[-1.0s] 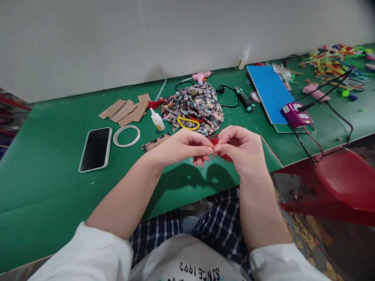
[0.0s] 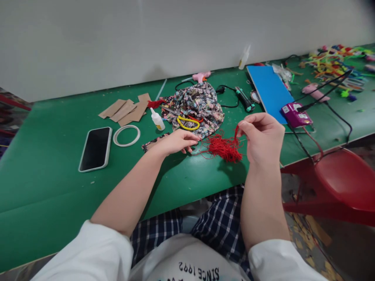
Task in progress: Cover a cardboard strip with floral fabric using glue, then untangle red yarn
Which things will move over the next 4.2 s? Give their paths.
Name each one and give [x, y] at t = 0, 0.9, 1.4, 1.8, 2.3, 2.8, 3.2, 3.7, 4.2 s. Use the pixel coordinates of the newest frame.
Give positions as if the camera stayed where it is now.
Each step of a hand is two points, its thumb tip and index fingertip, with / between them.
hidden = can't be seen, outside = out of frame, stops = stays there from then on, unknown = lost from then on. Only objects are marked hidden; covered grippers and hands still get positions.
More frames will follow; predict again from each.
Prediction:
left hand: [198, 142]/[201, 141] [215, 133]/[219, 136] [215, 132]/[214, 137] [216, 132]/[212, 139] [215, 131]/[214, 135] [215, 132]/[216, 134] [214, 132]/[216, 133] [212, 129]/[213, 133] [216, 135]/[215, 139]
right hand: [238, 122]/[245, 123] [213, 131]/[219, 131] [219, 129]/[222, 118] [214, 134]/[216, 126] [216, 130]/[219, 127] [220, 128]/[220, 128] [220, 127]/[221, 127] [222, 127]/[221, 124] [213, 134]/[217, 125]

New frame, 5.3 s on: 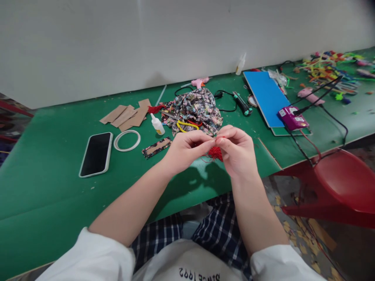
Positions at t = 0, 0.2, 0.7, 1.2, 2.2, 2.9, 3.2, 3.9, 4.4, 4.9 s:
tangled red yarn: [216, 151] [219, 151] [225, 150] [229, 153] [217, 148] [214, 149] [215, 151] [212, 150] [214, 151] [216, 150]
left hand: [219, 143]/[215, 148] [215, 143]/[213, 147] [194, 140]/[193, 142] [221, 148]/[222, 149] [215, 136]/[217, 133] [202, 138]/[202, 137] [211, 147]/[211, 138] [200, 138]/[203, 137] [205, 149]/[203, 151] [210, 163]/[214, 162]
right hand: [215, 140]/[222, 140] [226, 132]/[232, 134] [260, 120]/[264, 124] [261, 119]/[265, 121] [262, 119]/[264, 120] [258, 119]/[261, 120] [256, 119]/[257, 120] [254, 120]/[255, 121] stops

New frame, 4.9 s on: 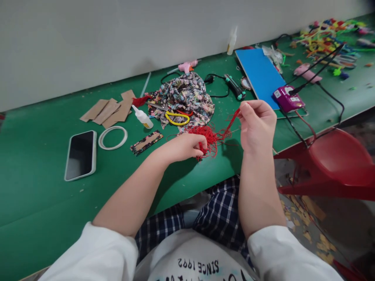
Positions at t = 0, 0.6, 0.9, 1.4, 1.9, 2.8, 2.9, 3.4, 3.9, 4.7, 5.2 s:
tangled red yarn: [206, 140] [208, 140] [208, 139] [207, 140] [207, 140] [207, 141] [207, 142] [204, 142] [199, 145] [199, 144] [197, 143]
left hand: [202, 154]/[206, 153] [200, 149]/[204, 153] [200, 155]/[200, 157] [199, 160]/[197, 160] [198, 163]/[197, 164] [200, 163]/[198, 165] [199, 163]/[198, 166] [192, 155]/[188, 159] [188, 132]/[188, 136] [200, 127]/[201, 122] [192, 116]/[189, 117]
right hand: [242, 104]/[245, 105] [244, 102]/[243, 105] [245, 103]/[241, 103] [245, 102]/[242, 103] [246, 101]/[246, 103] [248, 101]/[249, 105] [248, 101]/[248, 104] [211, 134]/[214, 136] [191, 147]/[191, 148] [194, 136]/[198, 134] [191, 135]/[193, 134]

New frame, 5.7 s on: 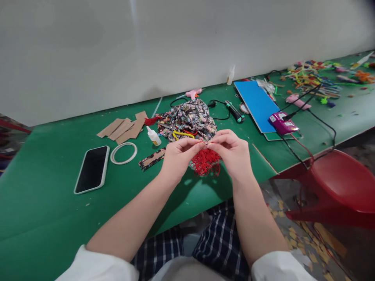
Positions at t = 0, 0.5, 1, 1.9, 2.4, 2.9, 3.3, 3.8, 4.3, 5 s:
left hand: [205, 144]/[203, 143] [208, 151]/[211, 149] [207, 151]/[209, 151] [205, 154]/[205, 158] stops
right hand: [208, 145]/[212, 143] [208, 146]/[210, 144] [207, 149]/[210, 146] [204, 155]/[207, 152] [203, 154]/[205, 154] [205, 151]/[207, 154] [206, 150]/[207, 153] [206, 151]/[208, 150] [205, 152]/[206, 150] [205, 151]/[206, 153]

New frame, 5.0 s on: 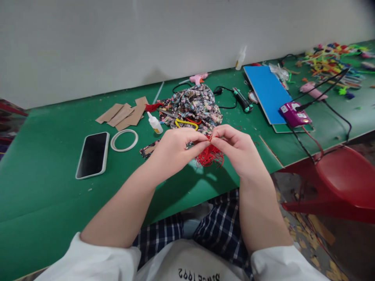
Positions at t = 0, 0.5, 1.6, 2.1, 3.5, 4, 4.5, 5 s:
left hand: [210, 143]/[210, 146] [211, 144]/[211, 146] [212, 144]/[211, 147] [208, 145]/[206, 149] [208, 142]/[201, 153] [207, 144]/[199, 151] stops
right hand: [212, 139]/[212, 142] [213, 137]/[214, 139] [215, 135]/[217, 134] [210, 142]/[209, 139] stops

